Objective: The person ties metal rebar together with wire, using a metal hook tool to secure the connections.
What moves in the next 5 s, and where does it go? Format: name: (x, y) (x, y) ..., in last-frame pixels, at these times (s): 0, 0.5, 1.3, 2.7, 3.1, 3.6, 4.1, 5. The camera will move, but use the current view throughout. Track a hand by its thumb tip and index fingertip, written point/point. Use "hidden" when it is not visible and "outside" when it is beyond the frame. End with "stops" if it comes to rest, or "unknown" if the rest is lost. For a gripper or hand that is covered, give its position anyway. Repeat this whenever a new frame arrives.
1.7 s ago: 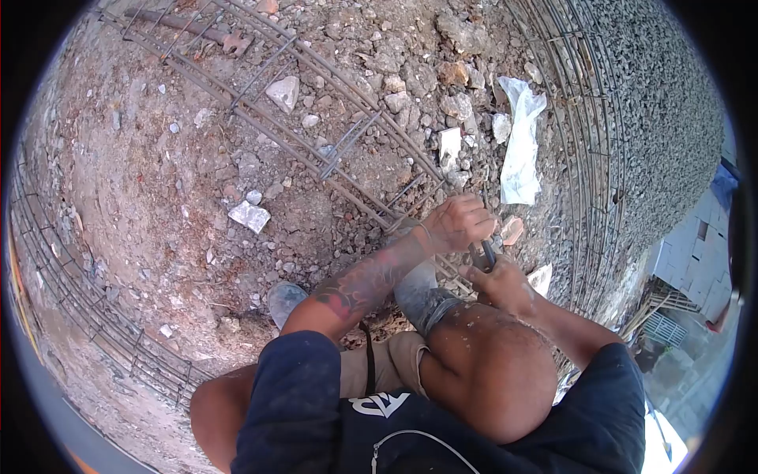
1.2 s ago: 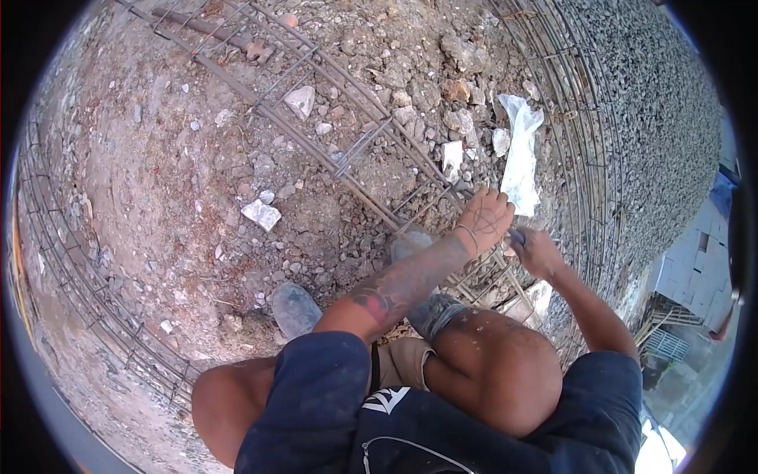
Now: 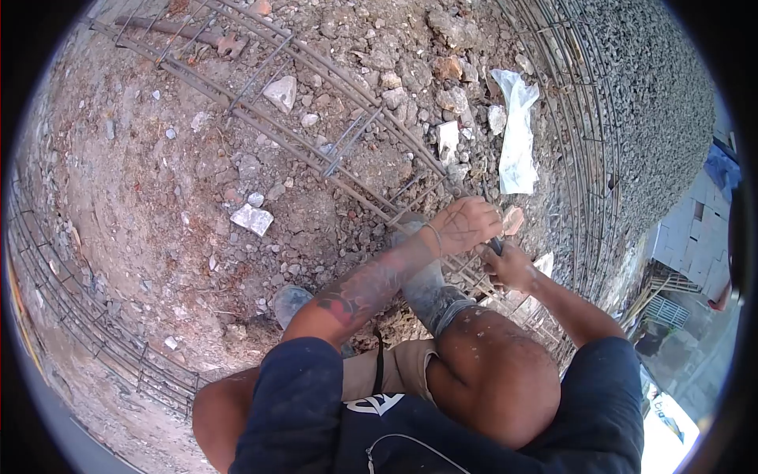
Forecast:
long metal tying pincers: (488, 239) (466, 256) (510, 200) (471, 120) (470, 143) (462, 122) (486, 104) (486, 104)
left hand: (487, 232)/(488, 225) (462, 253)/(461, 251) (504, 215)/(503, 192) (436, 170)/(436, 167) (426, 162)/(437, 169) (425, 166)/(437, 169) (452, 191)/(446, 184) (442, 187)/(438, 181)
right hand: (479, 249)/(488, 268) (448, 261)/(452, 265) (507, 205)/(511, 191) (498, 98)/(495, 86) (507, 130)/(501, 110) (502, 108)/(500, 97) (495, 142)/(497, 124) (446, 181)/(439, 180)

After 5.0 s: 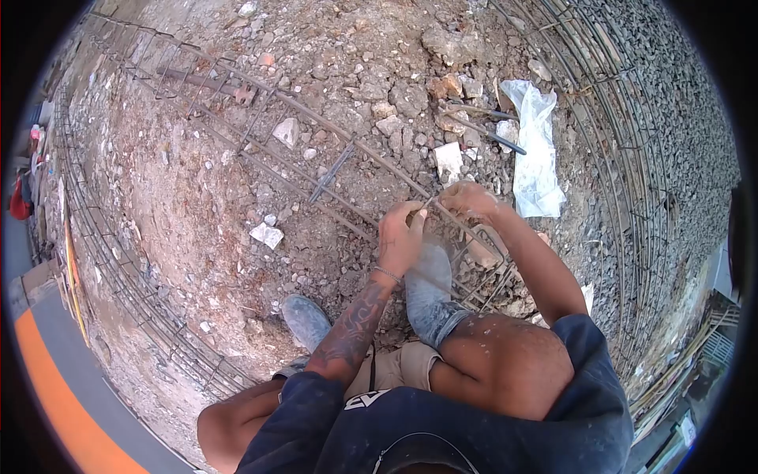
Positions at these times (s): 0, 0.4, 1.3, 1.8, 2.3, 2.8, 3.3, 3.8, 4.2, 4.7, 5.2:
long metal tying pincers: (482, 122) (482, 122) (482, 122) (491, 122) (572, 70) (588, 52) outside (237, 78) (306, 73) (359, 76) (324, 67)
left hand: (420, 211)/(419, 205) (421, 212)/(420, 206) (414, 220)/(410, 206) (357, 160)/(347, 144) (355, 156)/(343, 137) (356, 160)/(353, 147) (356, 160)/(346, 147) (339, 172)/(341, 168) (304, 122)/(311, 131) (293, 112)/(290, 123) (311, 64)/(318, 44)
right hand: (438, 204)/(436, 204) (434, 219)/(437, 200) (485, 151)/(487, 124) (493, 146)/(499, 140) (549, 79)/(558, 64) (585, 49)/(565, 52) (352, 2)/(366, 16) (297, 66)/(303, 93) (351, 116)/(387, 119) (407, 94)/(410, 95) (375, 70)/(387, 69)

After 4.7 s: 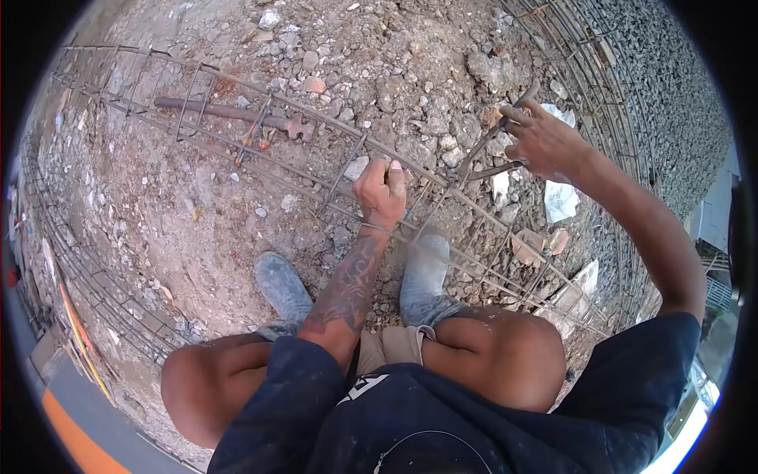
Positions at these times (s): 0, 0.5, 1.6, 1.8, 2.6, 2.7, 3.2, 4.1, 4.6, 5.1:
long metal tying pincers: (488, 147) (466, 137) (482, 180) (497, 240) (495, 169) (489, 161) (460, 145) (449, 228) (486, 209) (486, 196)
left hand: (398, 165)/(392, 175) (444, 128)/(438, 101) (488, 193)/(478, 182) (495, 218)/(493, 213) (470, 148)/(493, 159) (465, 143)/(490, 153) (458, 150)/(466, 147) (471, 214)/(471, 225) (490, 177)/(495, 185) (488, 164)/(497, 180)
right hand: (518, 163)/(512, 157) (500, 142)/(507, 141) (545, 149)/(518, 169) (566, 256)/(543, 262) (523, 130)/(526, 133) (515, 116)/(518, 120) (462, 106)/(476, 113) (457, 279)/(465, 288) (511, 213)/(524, 227) (519, 198)/(530, 209)

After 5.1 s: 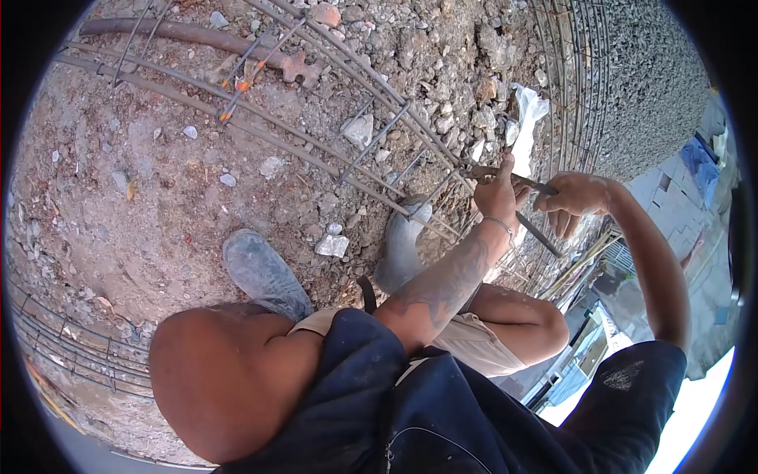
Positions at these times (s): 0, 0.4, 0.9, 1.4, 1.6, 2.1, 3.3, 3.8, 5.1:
long metal tying pincers: (516, 197) (512, 203) (506, 198) (463, 213) (479, 219) (466, 233) hidden hidden (430, 233)
left hand: (509, 158)/(509, 171) (513, 167)/(509, 178) (494, 165)/(496, 172) (472, 198)/(464, 201) (483, 207)/(464, 199) (448, 179)/(444, 176) (455, 218)/(451, 181) (426, 163)/(429, 164) (409, 222)/(412, 210)
right hand: (544, 206)/(543, 212) (538, 213)/(537, 220) (508, 223)/(511, 237) (457, 244)/(459, 235) (464, 242)/(472, 234) (458, 258)/(464, 240) (466, 173)/(458, 165) (448, 198)/(452, 180) (436, 250)/(441, 245)

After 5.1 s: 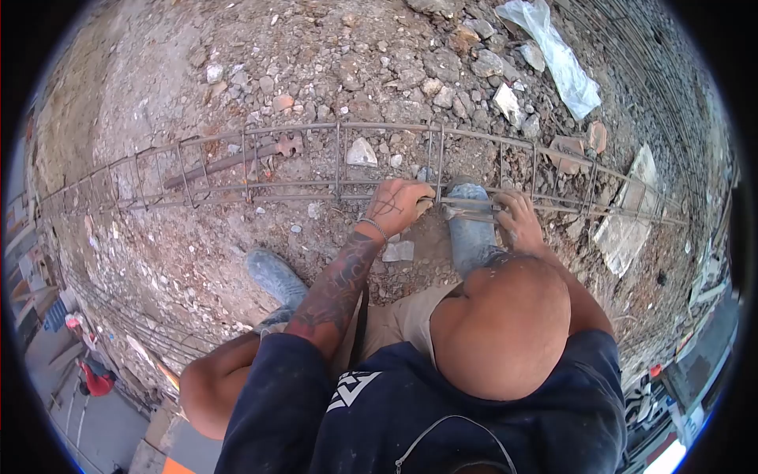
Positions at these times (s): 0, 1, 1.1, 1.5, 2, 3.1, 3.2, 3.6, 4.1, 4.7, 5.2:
long metal tying pincers: (470, 209) (470, 287) (468, 316) (446, 297) (463, 292) (464, 242) (464, 246) (498, 305) stops
left hand: (428, 207)/(428, 196) (514, 257)/(503, 267) (515, 269)/(498, 279) (463, 239)/(456, 249) (465, 239)/(456, 242) (451, 148)/(442, 107) (453, 153)/(452, 113) (420, 208)/(438, 197) (431, 210)/(437, 207) (430, 210)/(439, 207) (433, 203)/(436, 198)
right hand: (501, 224)/(501, 217) (509, 299)/(516, 302) (505, 313)/(512, 315) (457, 279)/(463, 274) (444, 283)/(437, 287) (463, 265)/(472, 252) (460, 264)/(470, 252) (474, 230)/(482, 215) (446, 198)/(440, 193) (440, 226)/(445, 224) (437, 224)/(442, 223)

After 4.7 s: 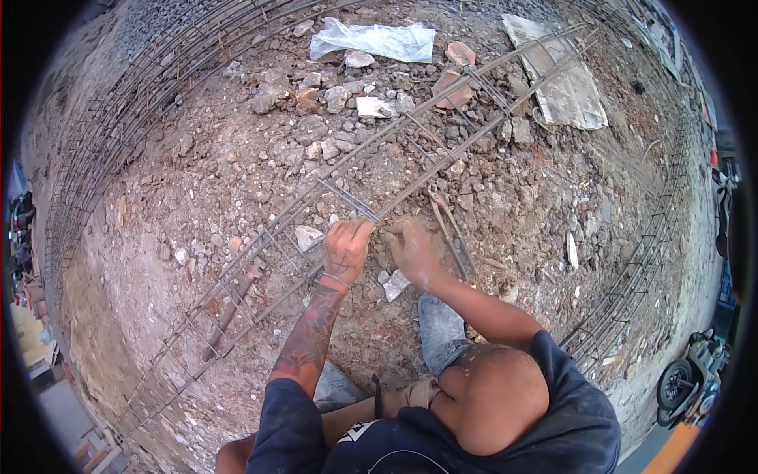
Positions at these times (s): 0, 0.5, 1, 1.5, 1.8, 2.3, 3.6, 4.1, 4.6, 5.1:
long metal tying pincers: (451, 235) (451, 235) (451, 235) (445, 227) (428, 290) (321, 321) (302, 321) (307, 307) (297, 301) (315, 290)
left hand: (368, 230)/(370, 222) (366, 224)/(363, 218) (346, 232)/(341, 227) (233, 276)/(223, 262) (301, 297)/(281, 280) (308, 288)/(295, 287) (328, 298)/(344, 301) (328, 281)/(349, 284) (313, 273)/(339, 278) (307, 287)/(327, 292)
right hand: (389, 235)/(393, 230) (389, 237)/(393, 232) (404, 252)/(413, 227) (459, 246)/(465, 229) (463, 277)/(458, 271) (377, 326)/(365, 311) (340, 293)/(341, 309) (340, 302)/(355, 300) (317, 311)/(332, 288) (367, 290)/(370, 274)

